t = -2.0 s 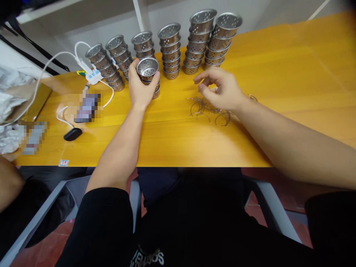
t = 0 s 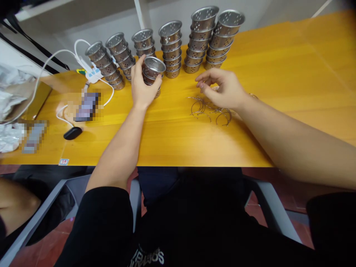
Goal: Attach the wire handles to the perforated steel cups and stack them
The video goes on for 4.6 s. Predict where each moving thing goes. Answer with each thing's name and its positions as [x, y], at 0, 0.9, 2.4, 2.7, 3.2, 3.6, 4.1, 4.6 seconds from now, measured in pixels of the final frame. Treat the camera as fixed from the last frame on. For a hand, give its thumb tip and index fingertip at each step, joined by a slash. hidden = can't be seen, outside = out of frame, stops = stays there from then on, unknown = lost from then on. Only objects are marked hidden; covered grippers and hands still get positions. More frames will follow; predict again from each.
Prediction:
perforated steel cup: [153, 69] [159, 70] [189, 72] [186, 72] [187, 74] [183, 71] [161, 68] [161, 67]
short stack of perforated steel cups: [152, 85] [157, 87] [182, 86] [183, 88] [182, 89] [178, 87] [161, 82] [161, 84]
left hand: [164, 73]/[147, 56] [165, 76]/[152, 67] [191, 99]/[184, 79] [192, 96]/[183, 73] [189, 97]/[183, 74] [183, 95]/[177, 80] [170, 82]/[154, 65] [164, 68]/[158, 65]
right hand: [196, 88]/[193, 84] [193, 90]/[193, 86] [184, 91]/[186, 75] [185, 92]/[187, 75] [188, 88]/[187, 74] [187, 90]/[187, 63] [201, 80]/[203, 59] [198, 83]/[200, 65]

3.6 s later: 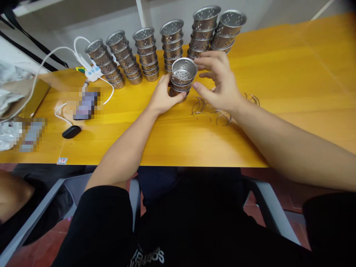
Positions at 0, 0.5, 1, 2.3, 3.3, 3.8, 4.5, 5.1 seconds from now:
perforated steel cup: [184, 71] [162, 67] [161, 66] [149, 70] stops
short stack of perforated steel cups: [179, 87] [162, 82] [162, 84] [145, 86] stops
perforated steel cup: [228, 31] [228, 31] [228, 31] [228, 31] [228, 31] [214, 49] [189, 82] [182, 90]
perforated steel cup: [232, 21] [232, 21] [232, 21] [232, 21] [232, 21] [220, 38] [193, 76] [214, 73]
left hand: [183, 95]/[178, 80] [171, 82]/[155, 64] [165, 67]/[159, 64] [188, 100]/[177, 79] [183, 105]/[180, 87] [183, 105]/[181, 89] [195, 101]/[187, 69] [189, 99]/[179, 72]
right hand: [188, 90]/[189, 62] [201, 80]/[204, 59] [198, 83]/[201, 65] [211, 74]/[215, 60] [228, 55]/[252, 16] unknown

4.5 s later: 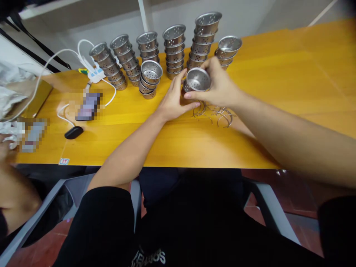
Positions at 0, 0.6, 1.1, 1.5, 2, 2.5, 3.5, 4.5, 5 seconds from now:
perforated steel cup: [193, 85] [184, 92] [180, 87] [181, 87] [181, 88] [182, 88] [189, 93] [187, 95] [187, 95]
perforated steel cup: [197, 80] [217, 76] [214, 78] [212, 76] stops
curved wire handle: hidden hidden hidden hidden [221, 93] [204, 87] [195, 91] [188, 93] [190, 94]
left hand: [197, 103]/[189, 72] [190, 101]/[180, 75] [183, 98]/[177, 78] [183, 97]/[177, 78] [187, 97]/[179, 80] [187, 98]/[180, 79] [194, 104]/[191, 83] [199, 101]/[192, 90] [197, 99]/[192, 93]
right hand: [181, 98]/[197, 74] [207, 85]/[215, 63] [206, 87]/[219, 62] unknown

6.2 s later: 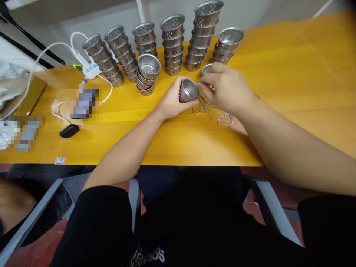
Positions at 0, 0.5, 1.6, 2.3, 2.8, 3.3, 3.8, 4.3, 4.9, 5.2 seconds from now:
perforated steel cup: [189, 90] [189, 91] [186, 92] [185, 90] [183, 87] [182, 84] [175, 83] [166, 77] stops
perforated steel cup: [209, 69] [209, 69] [209, 69] [209, 69] [209, 69] [209, 69] [211, 73] [198, 74] [188, 85] [189, 86]
curved wire handle: [190, 91] [189, 93] [188, 92] [187, 92] [185, 88] [182, 87] [176, 86] hidden hidden hidden
left hand: [199, 104]/[190, 82] [199, 108]/[192, 80] [198, 104]/[191, 85] [195, 103]/[189, 82] [193, 99]/[186, 77] [190, 96]/[182, 76] [181, 89]/[173, 73] [192, 93]/[186, 65] [192, 96]/[184, 73] [192, 99]/[185, 75]
right hand: [189, 90]/[200, 90] [190, 85]/[195, 82] [190, 96]/[197, 91] [188, 94]/[195, 87] [191, 93]/[186, 92] [187, 97]/[182, 89] [205, 80]/[206, 71] [193, 86]/[192, 80] [217, 81]/[212, 74] unknown

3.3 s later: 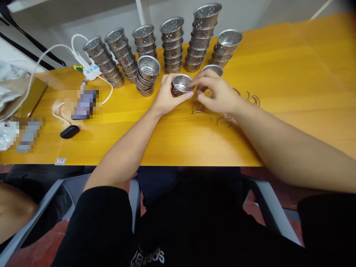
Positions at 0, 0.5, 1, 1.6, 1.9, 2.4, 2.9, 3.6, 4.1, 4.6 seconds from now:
perforated steel cup: [181, 85] [175, 84] [165, 78] stops
perforated steel cup: [212, 71] [210, 74] [197, 75] [188, 85] [189, 87] [189, 88] [188, 86] [183, 85] [190, 91] [194, 95]
curved wire handle: hidden hidden hidden hidden hidden [217, 90] [214, 87] [216, 71] [195, 87] [194, 95]
left hand: [189, 97]/[181, 77] [181, 90]/[173, 74] [192, 94]/[186, 66] [192, 97]/[184, 74] [192, 99]/[185, 76] [193, 102]/[187, 80] [193, 102]/[186, 78] [191, 99]/[182, 74] [196, 103]/[190, 81] [202, 110]/[194, 84]
right hand: [187, 97]/[182, 90] [205, 81]/[206, 72] [192, 86]/[191, 81] [216, 81]/[212, 75] unknown

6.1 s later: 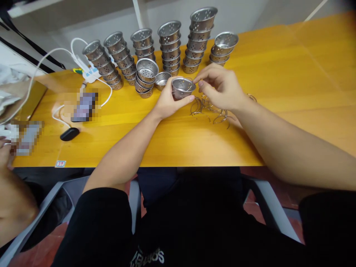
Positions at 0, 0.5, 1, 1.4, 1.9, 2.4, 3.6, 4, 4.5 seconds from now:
perforated steel cup: [162, 80] [162, 80] [162, 80] [162, 80] [164, 82] [181, 90] [179, 87] stops
perforated steel cup: [182, 89] [183, 89] [183, 87] [184, 89] [195, 75] [189, 78] [179, 80] stops
curved wire handle: [186, 88] [184, 90] [184, 91] [183, 94] [192, 81] [187, 84] hidden hidden hidden
left hand: [191, 100]/[184, 79] [191, 99]/[182, 79] [190, 96]/[182, 74] [191, 98]/[186, 74] [175, 98]/[172, 83] [185, 100]/[176, 74] [183, 93]/[173, 71] [182, 88]/[171, 69] [182, 89]/[170, 69]
right hand: [188, 88]/[193, 88] [188, 94]/[188, 91] [185, 100]/[186, 90] [186, 103]/[180, 95] [190, 90]/[192, 80] [187, 92]/[189, 81] [213, 69]/[223, 44] [210, 68]/[214, 58] [214, 67]/[212, 62]

